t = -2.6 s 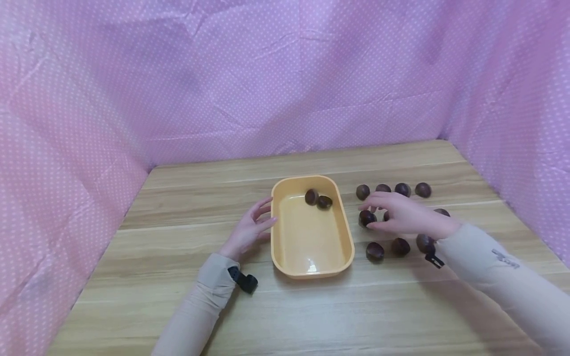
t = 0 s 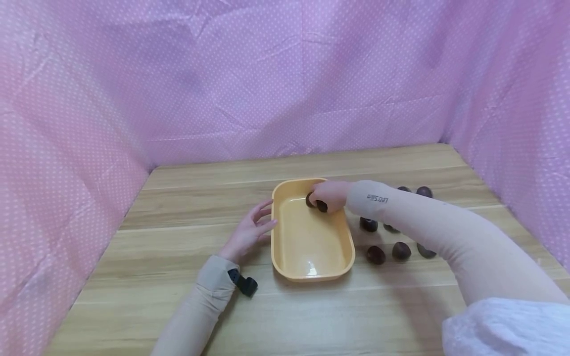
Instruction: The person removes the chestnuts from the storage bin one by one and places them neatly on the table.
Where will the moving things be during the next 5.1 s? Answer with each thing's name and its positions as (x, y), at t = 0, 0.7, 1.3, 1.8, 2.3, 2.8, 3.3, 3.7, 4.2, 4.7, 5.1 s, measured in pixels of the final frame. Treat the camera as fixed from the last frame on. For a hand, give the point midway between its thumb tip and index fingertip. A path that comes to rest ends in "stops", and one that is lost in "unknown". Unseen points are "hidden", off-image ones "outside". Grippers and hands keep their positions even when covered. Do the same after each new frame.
dark brown chestnut: (322, 206) (319, 196) (354, 209) (408, 207) (450, 225) (459, 242) stops
right hand: (322, 208) (314, 201) (350, 214) (404, 211) (451, 231) (458, 246) (458, 243) (455, 230) (430, 221) (371, 212) (319, 199)

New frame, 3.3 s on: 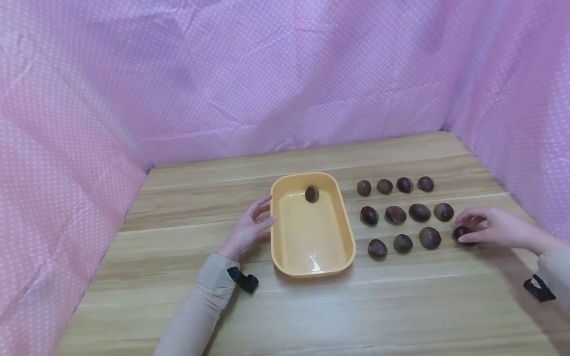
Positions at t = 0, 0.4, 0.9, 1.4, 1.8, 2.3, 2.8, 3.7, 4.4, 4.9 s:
dark brown chestnut: (312, 194) (312, 194) (312, 194) (312, 194) (312, 194) (312, 194) (312, 194) hidden (295, 199) (293, 186)
right hand: (462, 235) (459, 221) (432, 213) (372, 206) (317, 195) (292, 192) (292, 196) (308, 207) (294, 205) (285, 192)

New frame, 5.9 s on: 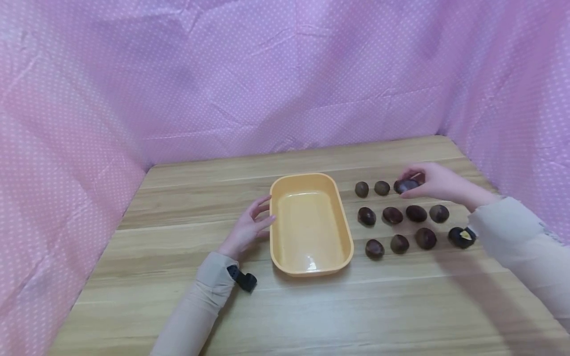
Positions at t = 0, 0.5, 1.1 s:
dark brown chestnut: (407, 186) (448, 183) (447, 187)
right hand: (400, 189) (443, 185) (446, 188)

